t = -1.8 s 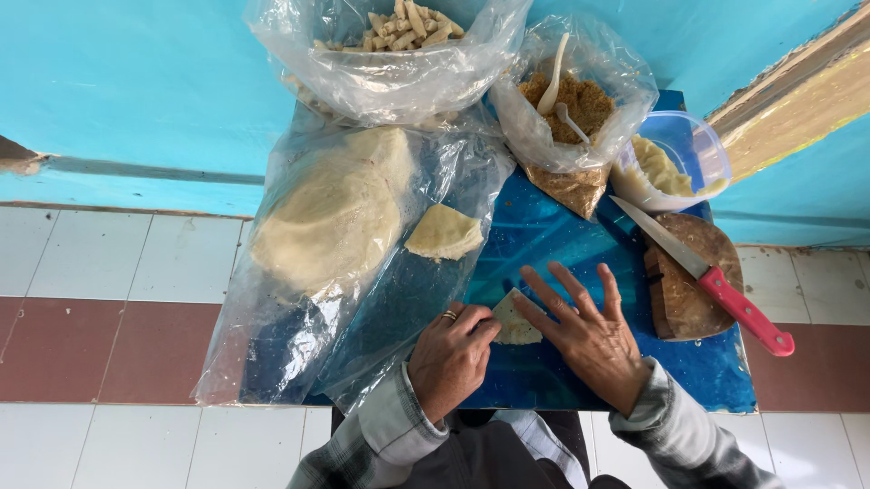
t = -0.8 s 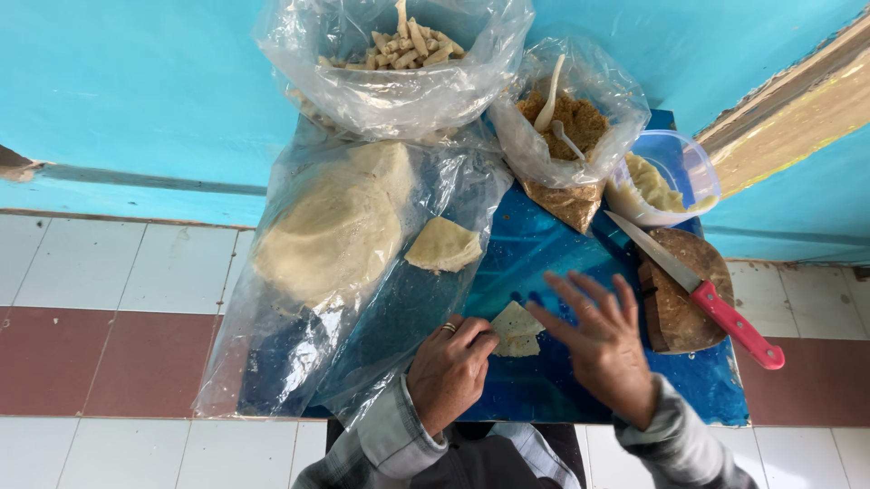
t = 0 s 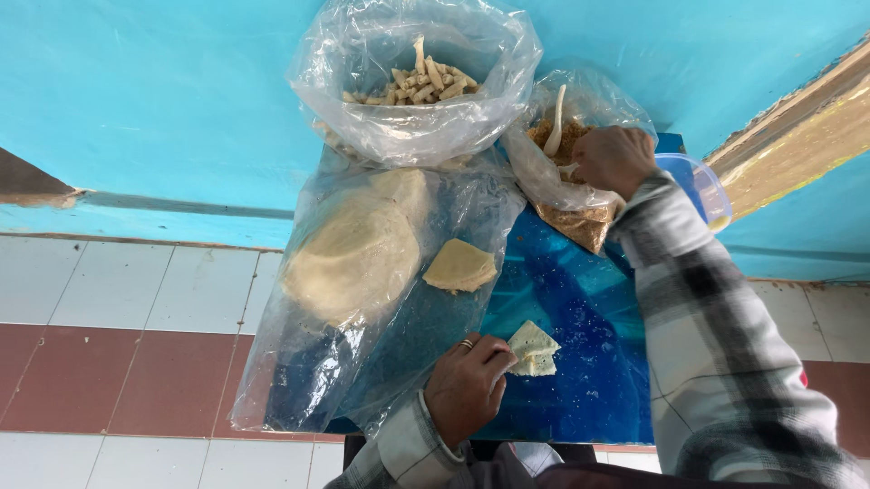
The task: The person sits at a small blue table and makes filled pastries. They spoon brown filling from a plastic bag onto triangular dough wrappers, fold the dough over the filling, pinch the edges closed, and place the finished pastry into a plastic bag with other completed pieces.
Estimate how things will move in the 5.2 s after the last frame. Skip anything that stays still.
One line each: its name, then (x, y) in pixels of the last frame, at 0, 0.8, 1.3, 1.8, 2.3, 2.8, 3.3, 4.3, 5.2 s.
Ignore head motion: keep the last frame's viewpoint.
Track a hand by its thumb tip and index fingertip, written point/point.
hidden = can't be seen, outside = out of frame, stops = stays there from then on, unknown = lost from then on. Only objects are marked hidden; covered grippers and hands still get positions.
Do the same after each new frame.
small translucent plastic spoon: (568, 170) (556, 322) (547, 353) (586, 259) (570, 153) stops
left hand: (502, 375)/(511, 361) (501, 356)/(503, 331) (515, 363)/(514, 340) (496, 356)/(487, 354) (510, 352)/(506, 344) (509, 363)/(507, 336) (502, 359)/(495, 358) (523, 370)/(524, 355) (516, 350)/(513, 345)
right hand: (583, 155)/(581, 158) (586, 319)/(578, 316) (581, 368)/(564, 346) (624, 283)/(622, 263) (586, 297)/(584, 278) (552, 380)/(560, 364) (551, 370)/(557, 366) (540, 365)/(535, 345) (526, 351)/(532, 340)

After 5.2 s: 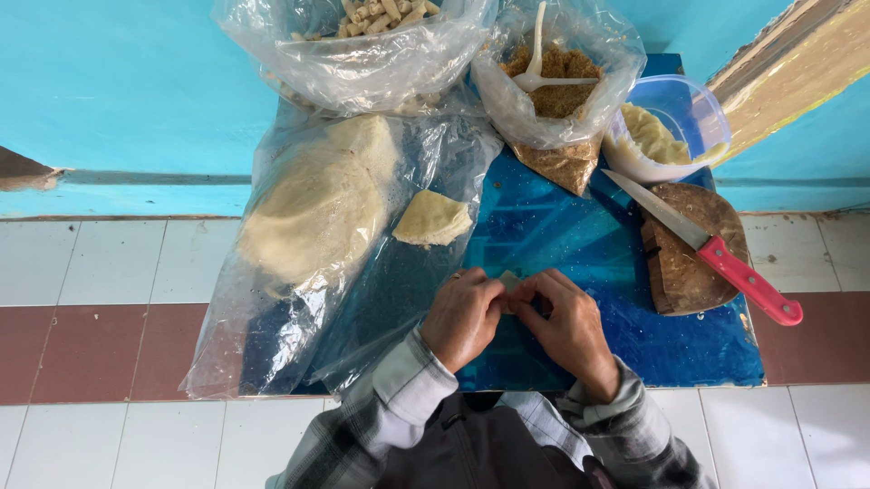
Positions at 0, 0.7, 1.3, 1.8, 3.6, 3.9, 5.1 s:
left hand: (502, 302)/(499, 297) (505, 312)/(507, 303) (504, 300)/(504, 289) (500, 299)/(503, 285) (430, 226)/(437, 219) (399, 226)/(394, 209) (447, 248)/(447, 225)
right hand: (512, 302)/(518, 291) (541, 307)/(540, 291) (519, 298)/(523, 289) (518, 302)/(519, 296) (570, 149)/(570, 142) outside (445, 154)/(445, 159)

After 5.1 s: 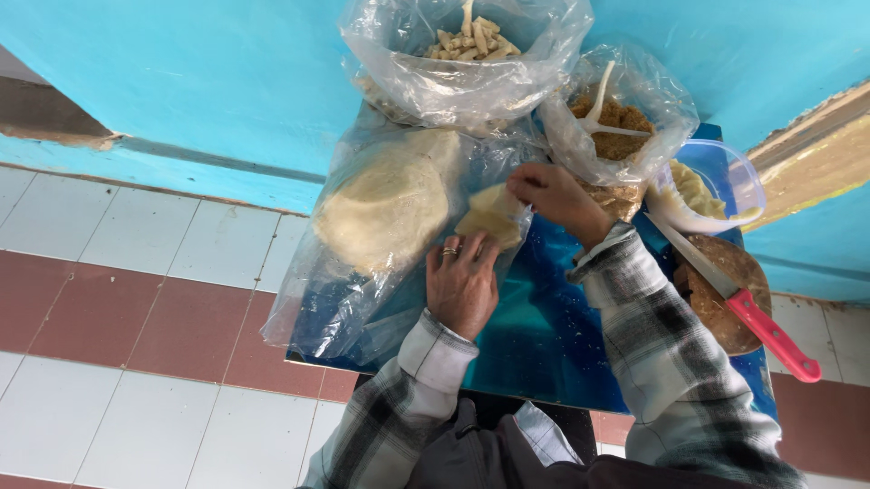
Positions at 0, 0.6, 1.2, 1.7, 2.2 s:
triangular dough wrapper: (500, 202) (547, 314) (564, 334) stops
left hand: (487, 265)/(492, 244) (509, 298)/(523, 283) (524, 356)/(533, 346) (543, 316)/(550, 306) (539, 335)/(551, 322)
right hand: (500, 180)/(497, 185) (574, 348)/(557, 325) (669, 232)/(685, 221) (627, 323)/(607, 299) (583, 346)/(563, 314)

